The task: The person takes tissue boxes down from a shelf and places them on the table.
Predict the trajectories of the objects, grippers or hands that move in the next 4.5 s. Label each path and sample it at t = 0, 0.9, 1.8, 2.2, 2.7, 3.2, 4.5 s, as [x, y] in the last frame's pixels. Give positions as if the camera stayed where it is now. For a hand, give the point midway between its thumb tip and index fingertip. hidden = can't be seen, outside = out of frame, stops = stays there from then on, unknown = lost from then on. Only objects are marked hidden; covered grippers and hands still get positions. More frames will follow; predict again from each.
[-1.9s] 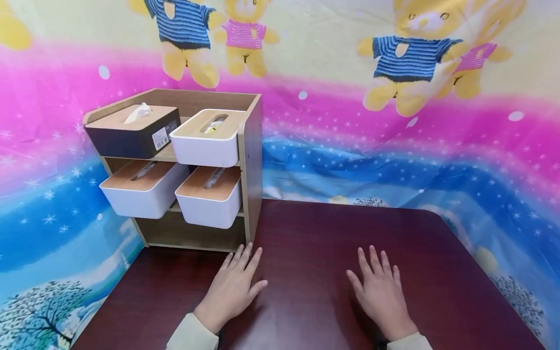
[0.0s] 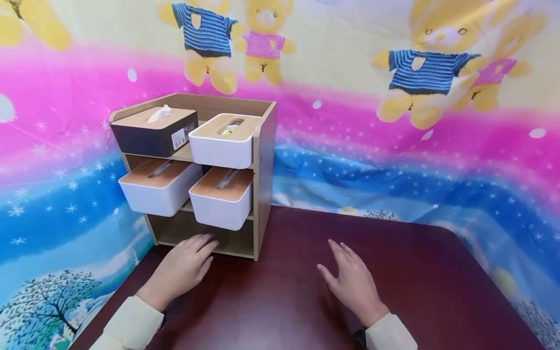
left hand: [217, 251] [170, 244] [156, 228] [152, 226] [154, 226] [155, 224] [164, 226]
right hand: [327, 255] [302, 243] [273, 228] [265, 227] [260, 222] [260, 222] [269, 224]

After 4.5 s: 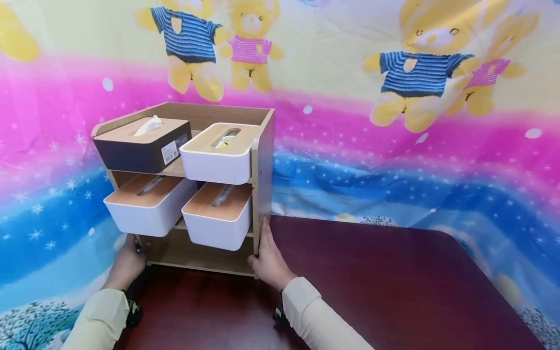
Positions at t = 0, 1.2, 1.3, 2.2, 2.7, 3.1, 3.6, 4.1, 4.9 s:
wooden shelf unit: [193, 190] [212, 190] [214, 190] [237, 192] [250, 194] [259, 194] [269, 195] [279, 195] [296, 196]
white tissue box with wooden lid and yellow label in slot: [220, 153] [248, 155] [251, 156] [278, 159] [293, 160] [303, 161] [314, 161] [326, 163] [343, 163]
left hand: [145, 244] [164, 248] [166, 248] [187, 247] [198, 246] [205, 245] [213, 243] [221, 242] [236, 241]
right hand: [260, 237] [280, 240] [282, 240] [302, 244] [313, 246] [320, 248] [328, 250] [338, 251] [353, 253]

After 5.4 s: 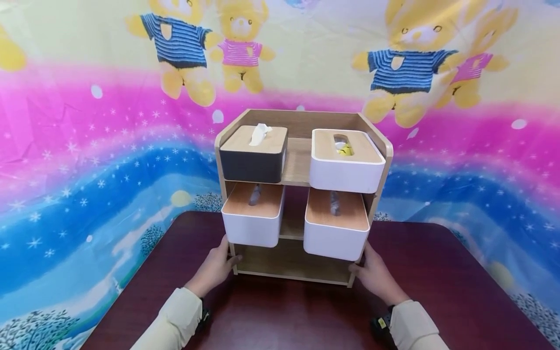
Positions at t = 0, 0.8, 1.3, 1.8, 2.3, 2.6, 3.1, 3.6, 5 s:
wooden shelf unit: [299, 195] [311, 195] stops
white tissue box with wooden lid and yellow label in slot: [346, 160] [358, 160] [363, 160] stops
left hand: [240, 243] [251, 248] [255, 249] [257, 250] [256, 249] [254, 249] [254, 252] [255, 248] [255, 253]
right hand: [356, 249] [368, 249] [372, 249] stops

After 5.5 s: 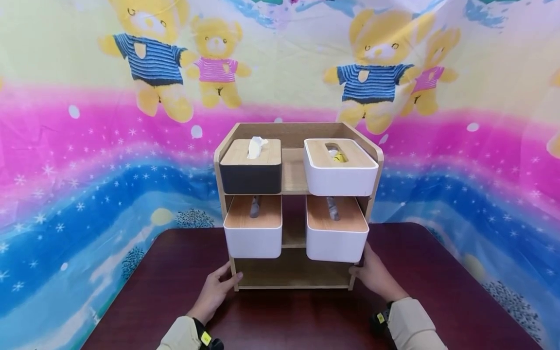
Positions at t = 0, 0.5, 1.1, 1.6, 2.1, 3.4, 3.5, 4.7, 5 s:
right hand: [356, 250] [356, 250] [359, 246] [361, 244] [369, 234] [376, 211] [375, 209] [381, 186] [378, 181]

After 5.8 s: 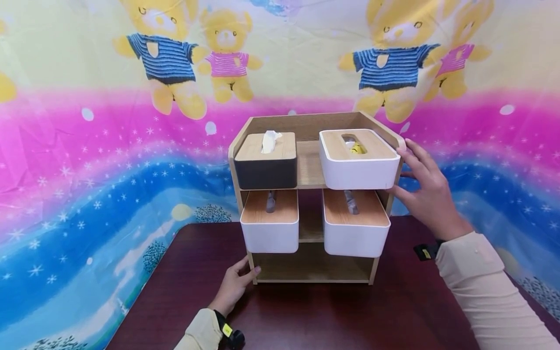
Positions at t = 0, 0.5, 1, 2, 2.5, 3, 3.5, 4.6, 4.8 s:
white tissue box with wooden lid and yellow label in slot: [358, 158] [357, 160] [353, 162] [344, 165] [340, 168] [341, 171] stops
right hand: [395, 170] [396, 170] [393, 172] [378, 180] [371, 185] [368, 191] [368, 191] [364, 189] [363, 191]

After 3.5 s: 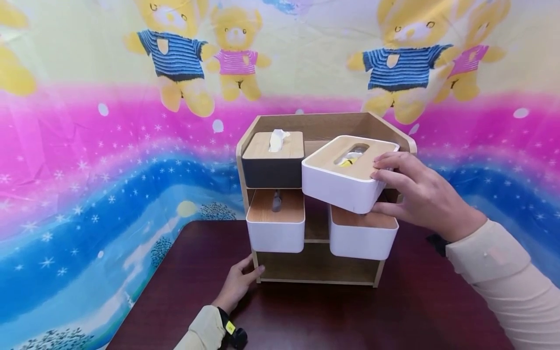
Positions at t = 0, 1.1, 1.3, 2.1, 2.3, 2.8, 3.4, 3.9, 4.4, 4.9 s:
white tissue box with wooden lid and yellow label in slot: [349, 172] [350, 173] [350, 174] [349, 172] [349, 168] [353, 153] [365, 127] [386, 119] [400, 116] [426, 110]
right hand: [378, 192] [374, 190] [373, 192] [374, 192] [374, 188] [375, 174] [380, 147] [389, 135] [407, 135] [418, 129]

